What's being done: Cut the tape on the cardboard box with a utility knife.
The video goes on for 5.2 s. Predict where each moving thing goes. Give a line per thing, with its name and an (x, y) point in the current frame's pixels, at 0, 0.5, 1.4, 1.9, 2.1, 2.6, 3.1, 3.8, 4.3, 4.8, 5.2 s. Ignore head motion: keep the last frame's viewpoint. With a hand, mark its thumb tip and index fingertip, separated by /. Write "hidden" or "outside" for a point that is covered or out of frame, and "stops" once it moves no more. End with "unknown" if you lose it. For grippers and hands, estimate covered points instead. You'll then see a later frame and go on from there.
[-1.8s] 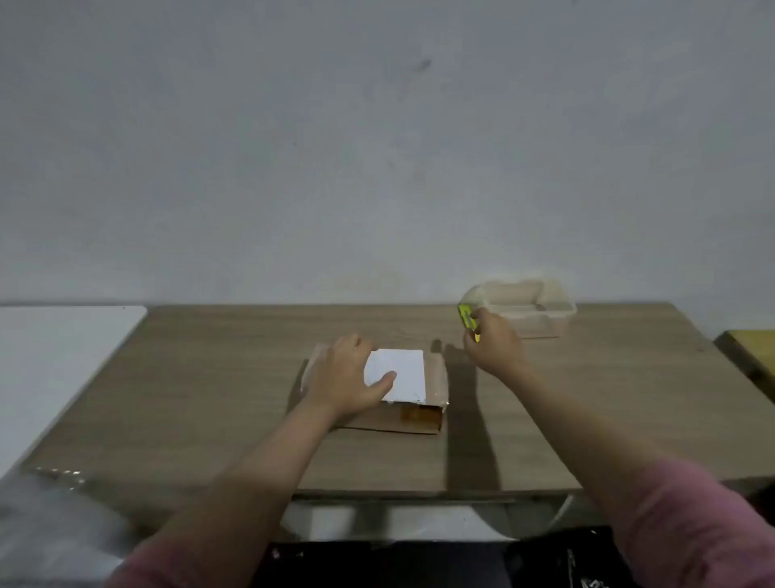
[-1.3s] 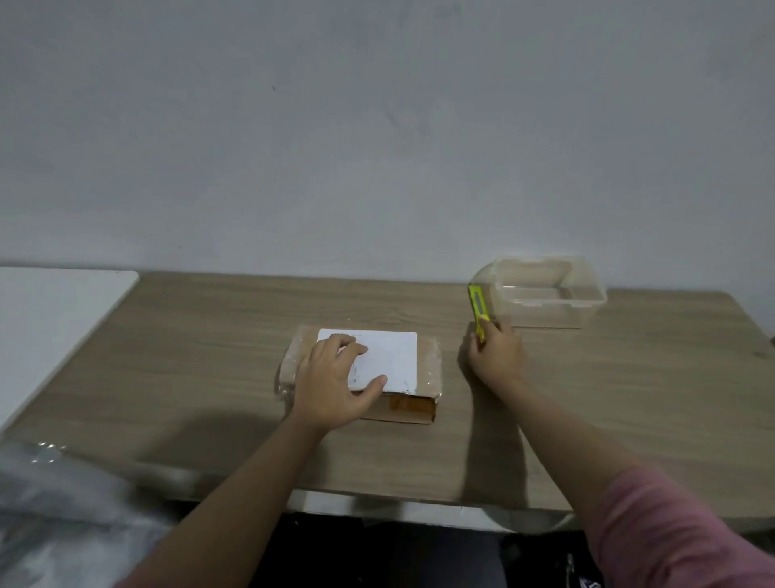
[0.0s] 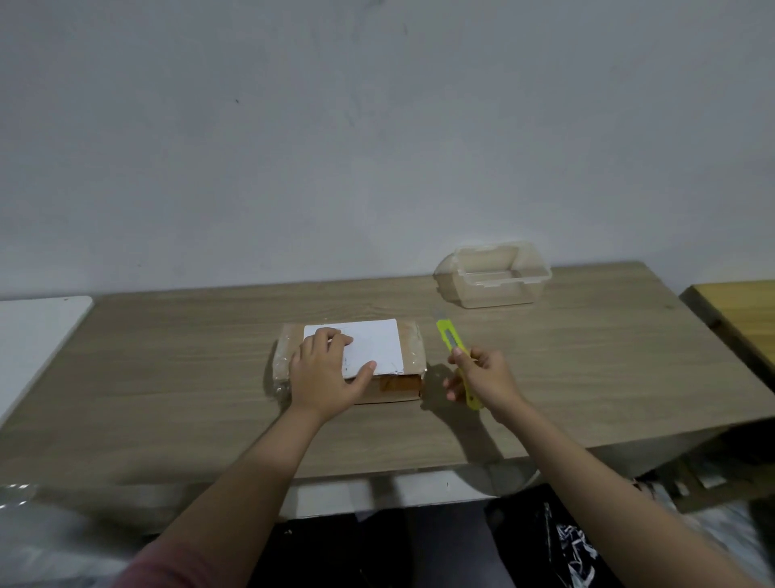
cardboard box with white label: (352, 359) (352, 359) (352, 361) (352, 359) (352, 361) (352, 360) (357, 356) (355, 357) (362, 375) (366, 367) (365, 365)
yellow-green utility knife: (460, 359) (466, 355) (455, 354) (458, 363) (464, 373) (463, 403) (452, 407) (433, 406) (441, 382) (443, 368) (439, 369)
left hand: (370, 362)/(349, 344) (367, 364)/(364, 336) (371, 363)/(366, 329) (372, 362)/(365, 328) (370, 362)/(365, 329) (372, 361)/(366, 329) (376, 355)/(365, 326) (379, 355)/(360, 327) (369, 382)/(371, 346) (380, 370)/(378, 337) (376, 365)/(375, 334)
right hand: (452, 349)/(449, 363) (460, 347)/(448, 329) (447, 346)/(437, 330) (450, 355)/(435, 341) (457, 366)/(439, 351) (457, 392)/(441, 370) (446, 392)/(437, 376) (429, 394)/(422, 374) (437, 372)/(431, 353) (439, 359)/(432, 341) (434, 359)/(424, 339)

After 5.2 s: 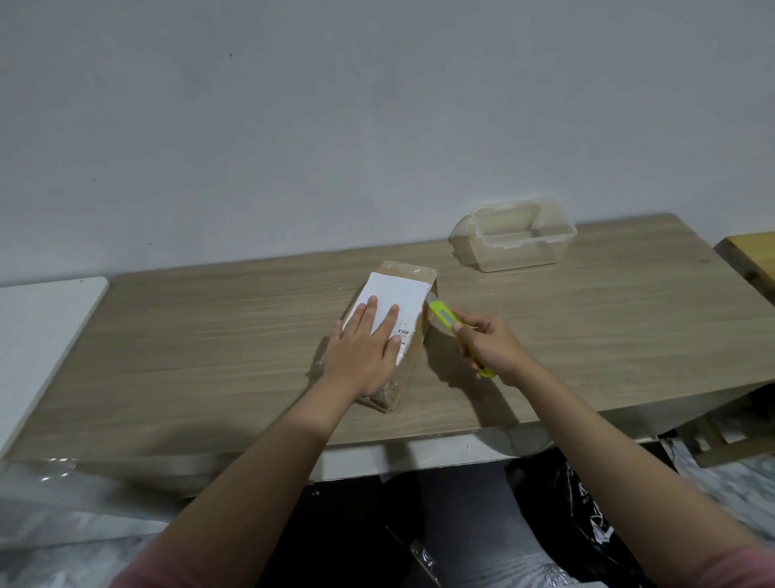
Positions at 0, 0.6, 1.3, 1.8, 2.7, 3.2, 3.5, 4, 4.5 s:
cardboard box with white label: (384, 333) (389, 323) (392, 321) (392, 321) (389, 321) (392, 321) (393, 321) (392, 320) (381, 316)
yellow-green utility knife: (460, 335) (462, 376) (464, 384) (464, 396) (458, 391) (461, 410) (458, 413) (450, 422) (457, 392)
left hand: (395, 334)/(393, 302) (406, 322)/(397, 292) (407, 348)/(412, 303) (409, 345)/(412, 303) (405, 345)/(409, 303) (407, 346)/(411, 301) (408, 347)/(412, 303) (409, 346)/(413, 302) (417, 332)/(393, 296)
right hand: (455, 325)/(443, 306) (456, 366)/(441, 343) (457, 372)/(441, 349) (458, 383)/(444, 358) (452, 380)/(434, 357) (454, 397)/(435, 371) (451, 399)/(433, 372) (446, 409)/(431, 384) (451, 377)/(438, 361)

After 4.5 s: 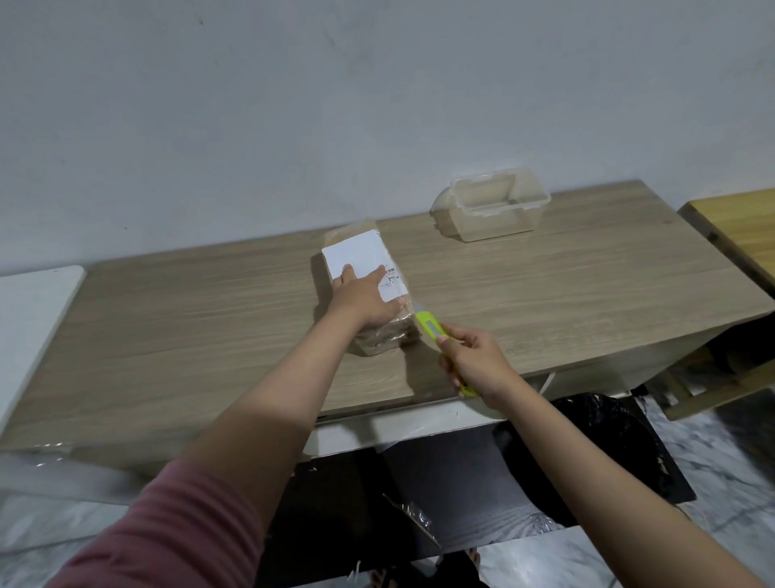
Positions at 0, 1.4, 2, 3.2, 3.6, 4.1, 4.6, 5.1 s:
cardboard box with white label: (368, 285) (371, 284) (371, 281) (374, 279) (381, 280) (381, 284) stops
yellow-green utility knife: (444, 348) (458, 339) (439, 314) (439, 316) (460, 327) (467, 347) (462, 356) (461, 359)
left hand: (403, 298)/(379, 266) (411, 294)/(383, 266) (395, 297)/(374, 251) (392, 293)/(390, 262) (401, 294)/(402, 267) stops
right hand: (438, 336)/(426, 321) (453, 330)/(446, 305) (435, 305)/(423, 287) (432, 307)/(416, 287) (450, 318)/(429, 301) (460, 335)/(442, 314) (459, 347)/(444, 324) (457, 348)/(442, 329)

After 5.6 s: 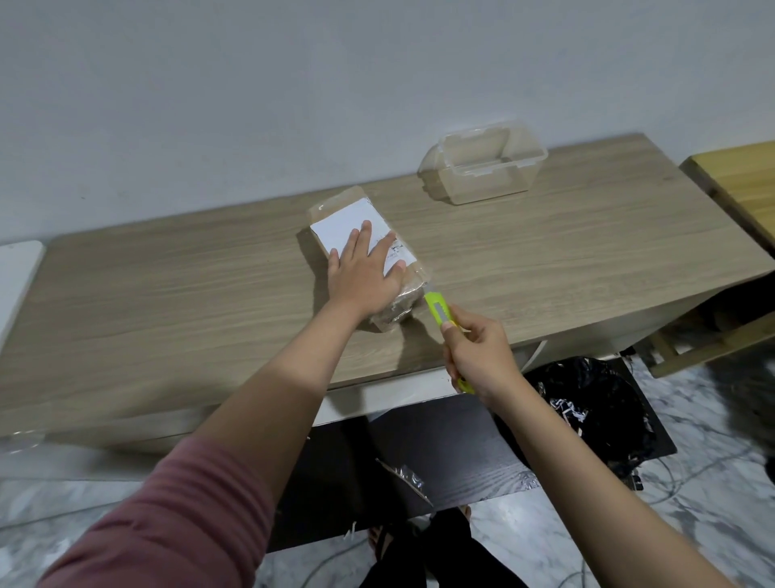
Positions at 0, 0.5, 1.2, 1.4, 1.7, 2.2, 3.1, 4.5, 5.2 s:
cardboard box with white label: (367, 257) (364, 257) (367, 256) (367, 254) (366, 257) (353, 254) (353, 255) (353, 244) (355, 243)
yellow-green utility knife: (448, 332) (437, 338) (439, 344) (439, 339) (444, 343) (460, 306) (467, 307) (462, 265) (469, 287)
left hand: (400, 260)/(389, 232) (397, 258)/(388, 230) (403, 266)/(388, 227) (406, 263)/(388, 227) (409, 262)/(388, 227) (393, 259)/(401, 231) (407, 263)/(400, 226) (412, 279)/(397, 215) (409, 275)/(399, 214)
right hand: (443, 322)/(430, 310) (435, 329)/(418, 308) (435, 333)/(423, 306) (437, 328)/(425, 303) (440, 333)/(429, 313) (457, 295)/(446, 274) (462, 295)/(450, 271) (456, 256)/(444, 236) (464, 280)/(446, 257)

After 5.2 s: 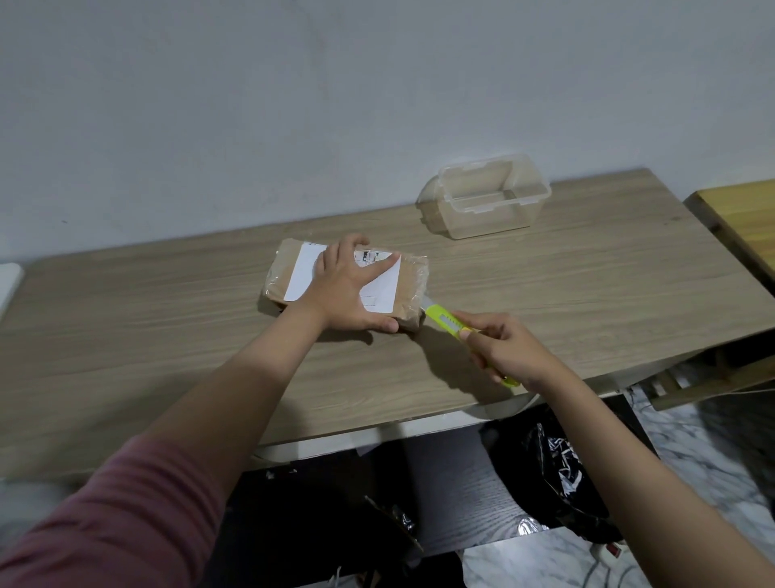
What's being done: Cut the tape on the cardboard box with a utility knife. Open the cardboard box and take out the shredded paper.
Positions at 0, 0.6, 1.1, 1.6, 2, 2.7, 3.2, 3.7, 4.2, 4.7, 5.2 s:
cardboard box with white label: (346, 284) (348, 283) (347, 285) (320, 305) (328, 297) (330, 290) (336, 284) (336, 280) (335, 282) (334, 288) (349, 301)
yellow-green utility knife: (466, 337) (471, 357) (474, 371) (463, 317) (437, 309) (443, 278) (442, 240) (430, 229) (419, 218) stops
left hand: (402, 322)/(395, 252) (405, 309)/(394, 256) (397, 304)/(393, 261) (369, 306)/(341, 288) (324, 316)/(333, 277) (318, 312)/(334, 273) (319, 302)/(338, 265) (321, 302)/(335, 263) (322, 300)/(333, 261) (321, 298)/(252, 259) (327, 315)/(268, 270)
right hand: (461, 329)/(442, 304) (463, 346)/(444, 322) (470, 359)/(454, 329) (461, 306)/(447, 321) (439, 307)/(426, 311) (447, 285)/(439, 261) (438, 249)/(442, 234) (430, 248)/(439, 245) (423, 252)/(419, 233) (398, 285)/(405, 262) (387, 268)/(406, 228)

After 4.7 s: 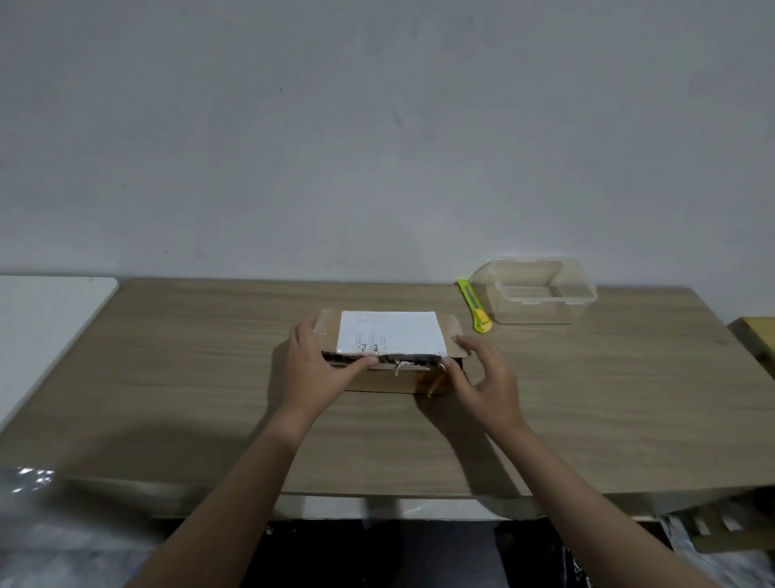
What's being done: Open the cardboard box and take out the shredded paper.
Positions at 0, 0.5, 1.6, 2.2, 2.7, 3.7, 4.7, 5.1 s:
cardboard box with white label: (387, 353) (399, 367) (395, 375) (397, 376) (398, 364) stops
left hand: (374, 360)/(320, 314) (378, 376)/(330, 325) (372, 375)/(362, 319) (372, 378)/(359, 323) (384, 353)/(371, 319) (381, 362)/(390, 329) (375, 378)/(396, 343) (370, 376)/(389, 344)
right hand: (446, 361)/(455, 340) (439, 343)/(460, 310) (425, 338)/(434, 333) (431, 330)/(434, 330) (447, 314)/(443, 307) (398, 363)/(410, 333) (399, 370)/(409, 349) (394, 369)/(402, 354)

